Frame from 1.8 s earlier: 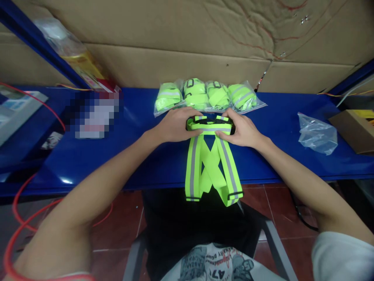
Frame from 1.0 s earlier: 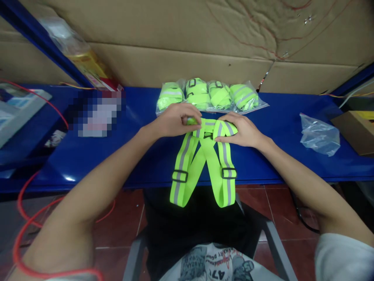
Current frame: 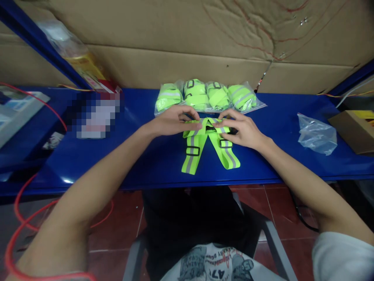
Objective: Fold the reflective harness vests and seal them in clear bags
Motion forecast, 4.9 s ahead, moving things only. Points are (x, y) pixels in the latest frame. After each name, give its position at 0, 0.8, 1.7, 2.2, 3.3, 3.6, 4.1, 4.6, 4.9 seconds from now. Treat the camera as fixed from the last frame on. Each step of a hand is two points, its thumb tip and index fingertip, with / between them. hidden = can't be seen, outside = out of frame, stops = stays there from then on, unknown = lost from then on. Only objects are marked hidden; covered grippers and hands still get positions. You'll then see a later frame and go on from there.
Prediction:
neon yellow reflective harness vest: (208, 136) (210, 130) (210, 128) (209, 131) (202, 114) (198, 113) (195, 118) (192, 124) (191, 127)
clear plastic zip bag: (317, 135) (317, 135) (317, 135) (317, 135) (317, 135) (317, 135) (317, 135) (274, 124) (224, 93)
left hand: (203, 129)/(198, 123) (199, 133)/(200, 122) (201, 138)/(193, 131) (200, 137)/(197, 117) (198, 101)/(204, 102) (188, 99)/(197, 100) unknown
right hand: (220, 134)/(213, 128) (216, 135)/(224, 125) (221, 133)/(220, 118) (221, 140)/(217, 126) (204, 140)/(216, 122) (195, 142)/(203, 124) (280, 109)/(299, 103) (252, 113)/(255, 111) (232, 79)/(244, 95)

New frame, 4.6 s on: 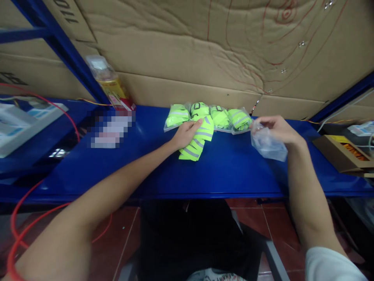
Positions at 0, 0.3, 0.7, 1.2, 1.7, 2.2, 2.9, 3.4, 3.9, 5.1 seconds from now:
neon yellow reflective harness vest: (198, 139) (197, 141) (197, 144) (203, 153) (201, 155) (204, 159) (199, 146) (197, 143) (201, 146) (207, 138)
clear plastic zip bag: (268, 143) (227, 116) (238, 119) (244, 108) (217, 115) (209, 114) (222, 107) (225, 99) (245, 111) (235, 112)
left hand: (205, 118)/(193, 132) (205, 121)/(193, 134) (206, 123)/(192, 135) (216, 136)/(199, 144) (215, 137)/(215, 136) (216, 147)/(222, 133) (209, 132)/(202, 116) (207, 127)/(201, 129) (211, 136)/(206, 127) (210, 131)/(200, 115)
right hand: (249, 133)/(252, 131) (233, 105)/(242, 118) (260, 106)/(240, 118) (258, 102)/(254, 111) (219, 135)/(216, 132) (217, 133)/(216, 133) (222, 133)/(215, 126) (218, 134)/(221, 144) (213, 136)/(214, 125) (209, 134)/(205, 133)

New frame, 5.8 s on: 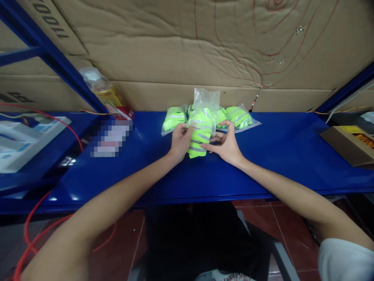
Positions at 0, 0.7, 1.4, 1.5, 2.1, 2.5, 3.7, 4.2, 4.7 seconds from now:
neon yellow reflective harness vest: (200, 134) (205, 129) (212, 131) (211, 131) (208, 131) (205, 129) (207, 127) stops
left hand: (194, 123)/(191, 129) (204, 129)/(192, 130) (214, 151)/(210, 124) (213, 146)/(208, 123) (211, 158)/(207, 119) (203, 142)/(202, 117) (205, 138)/(203, 121) (203, 132)/(203, 123) (204, 136)/(203, 125)
right hand: (201, 148)/(215, 122) (208, 138)/(212, 120) (218, 126)/(219, 122) (218, 125)/(217, 122) (214, 130)/(215, 119) (209, 140)/(210, 119) (210, 135)/(209, 119) (209, 138)/(211, 120) (214, 138)/(209, 123)

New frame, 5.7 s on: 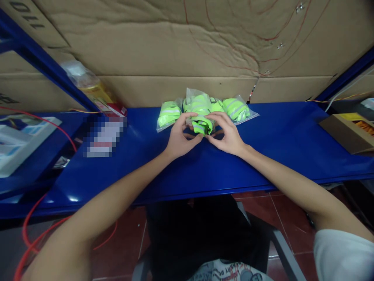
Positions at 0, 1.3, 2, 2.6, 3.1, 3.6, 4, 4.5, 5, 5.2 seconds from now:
neon yellow reflective harness vest: (201, 119) (204, 119) (201, 119) (200, 117) (206, 118) (203, 117) (203, 117) (201, 115) (208, 112) (216, 109)
clear plastic zip bag: (199, 109) (202, 112) (199, 112) (197, 112) (204, 117) (203, 116) (203, 116) (200, 113) (208, 112) (216, 106)
left hand: (204, 134)/(197, 117) (204, 129)/(199, 114) (204, 128)/(194, 117) (197, 126)/(194, 119) (208, 136)/(207, 123) (201, 129)/(200, 123) (206, 137)/(207, 123) (200, 131)/(199, 123) (209, 135)/(195, 107) (210, 135)/(193, 107)
right hand: (207, 137)/(203, 119) (205, 133)/(210, 110) (206, 133)/(205, 112) (207, 130)/(206, 117) (217, 126)/(219, 134) (211, 134)/(205, 135) (219, 131)/(214, 134) (208, 138)/(203, 132) (221, 117)/(213, 113) (241, 102)/(231, 91)

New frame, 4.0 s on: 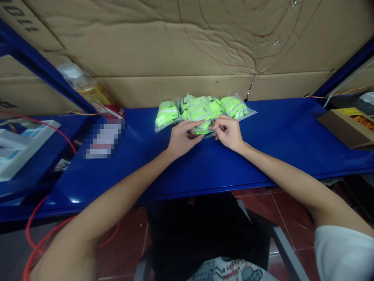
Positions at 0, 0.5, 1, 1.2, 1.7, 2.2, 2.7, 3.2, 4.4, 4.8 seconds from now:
neon yellow reflective harness vest: (200, 116) (198, 114) (205, 111) (212, 107) (208, 130) (205, 143) (201, 147) (199, 148) stops
clear plastic zip bag: (200, 115) (198, 113) (205, 111) (213, 104) (207, 129) (205, 142) (201, 145) (199, 146) stops
left hand: (204, 136)/(205, 122) (197, 131)/(197, 122) (206, 134)/(192, 107) (207, 134)/(190, 106) (198, 126)/(202, 125) (199, 123)/(199, 135) (199, 120)/(201, 131) (198, 127)/(196, 128) (193, 120)/(189, 120) (196, 121)/(192, 121)
right hand: (216, 129)/(212, 133) (206, 136)/(201, 131) (218, 115)/(210, 111) (236, 99)/(227, 89) (220, 108)/(218, 97) (208, 119)/(209, 123) (208, 122)/(210, 130) (208, 120)/(212, 132) (210, 117)/(210, 119) (209, 120)/(211, 122)

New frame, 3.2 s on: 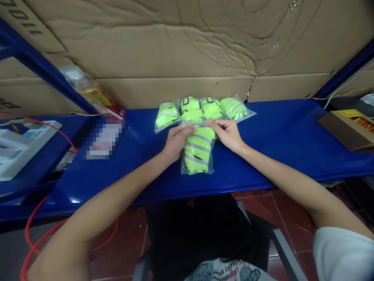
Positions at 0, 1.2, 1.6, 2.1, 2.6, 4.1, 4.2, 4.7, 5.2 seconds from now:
neon yellow reflective harness vest: (198, 149) (195, 145) (196, 147) (198, 149) (201, 153) (208, 163) (209, 166) stops
clear plastic zip bag: (198, 147) (194, 143) (196, 146) (197, 147) (200, 150) (208, 163) (209, 166) (207, 166) (207, 169)
left hand: (197, 128)/(196, 129) (192, 121)/(189, 121) (195, 123)/(191, 122) (197, 124)/(194, 123) (201, 128)/(198, 129) (203, 139)/(199, 140) (204, 142)/(199, 143) (203, 142)/(200, 142) (202, 143)/(197, 147)
right hand: (207, 121)/(211, 134) (209, 119)/(210, 120) (208, 121)/(210, 123) (205, 124)/(206, 125) (205, 126)/(207, 127) (204, 141)/(204, 139) (204, 142)/(204, 141) (207, 139)/(206, 139) (205, 141)/(209, 143)

